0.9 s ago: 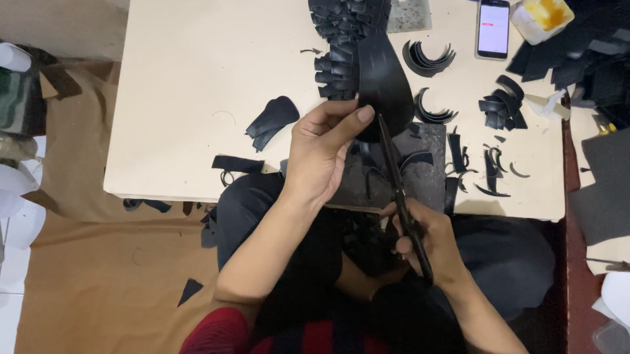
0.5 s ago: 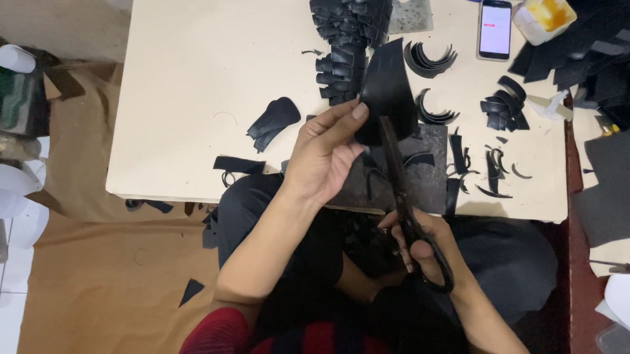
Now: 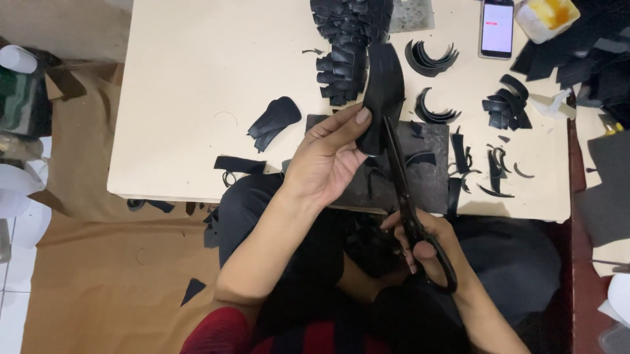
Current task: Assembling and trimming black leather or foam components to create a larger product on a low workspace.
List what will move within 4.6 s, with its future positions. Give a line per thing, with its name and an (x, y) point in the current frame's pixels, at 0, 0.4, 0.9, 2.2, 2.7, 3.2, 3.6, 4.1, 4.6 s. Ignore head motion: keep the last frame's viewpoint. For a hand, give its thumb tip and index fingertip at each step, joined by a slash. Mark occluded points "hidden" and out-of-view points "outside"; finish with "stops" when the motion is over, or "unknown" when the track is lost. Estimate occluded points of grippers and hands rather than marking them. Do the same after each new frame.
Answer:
large black scissors: (407, 206) (408, 208) (408, 205) (399, 206) (431, 175) (371, 149) (359, 146) stops
wide tapered black leather piece: (382, 96) (385, 97) (392, 98) (383, 96) (330, 76) (343, 78) (357, 100) (394, 112) (394, 110)
small curved black leather strip: (420, 158) (420, 158) (420, 158) (420, 158) (420, 158) (420, 158) (440, 147) (474, 127) (415, 127)
left hand: (364, 121)/(366, 105) (362, 126)/(362, 111) (366, 126)/(362, 109) (359, 127)/(360, 115) (315, 88)/(309, 69) (335, 88)/(330, 88) (359, 100)/(349, 94) (389, 114)/(392, 105) (402, 111)/(399, 105)
right hand: (425, 249)/(383, 230) (422, 250)/(386, 234) (422, 251)/(386, 233) (383, 241)/(391, 236) (434, 185)/(445, 178) (314, 144)/(332, 137) (417, 163)/(399, 155) (466, 129)/(482, 121) (410, 122)/(415, 109)

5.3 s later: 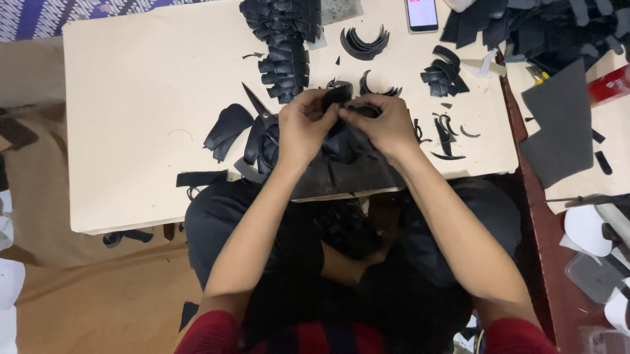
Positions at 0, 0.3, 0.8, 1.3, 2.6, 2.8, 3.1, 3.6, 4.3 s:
small curved black leather strip: (362, 109) (363, 107) (354, 95) (347, 100) (367, 106) hidden hidden hidden hidden
left hand: (335, 107)/(330, 92) (344, 105)/(338, 95) (338, 100)/(334, 93) (339, 105)/(337, 92) (344, 105)/(345, 93) (339, 103)/(338, 93) (341, 105)/(333, 99) (344, 104)/(342, 99) (335, 100)/(323, 122)
right hand: (341, 111)/(345, 101) (340, 103)/(345, 96) (361, 98)/(357, 79) (354, 99)/(358, 89) (357, 93)/(360, 94) (350, 99)/(349, 102) (344, 99)/(355, 94) (347, 98)/(354, 93) (353, 109)/(358, 102)

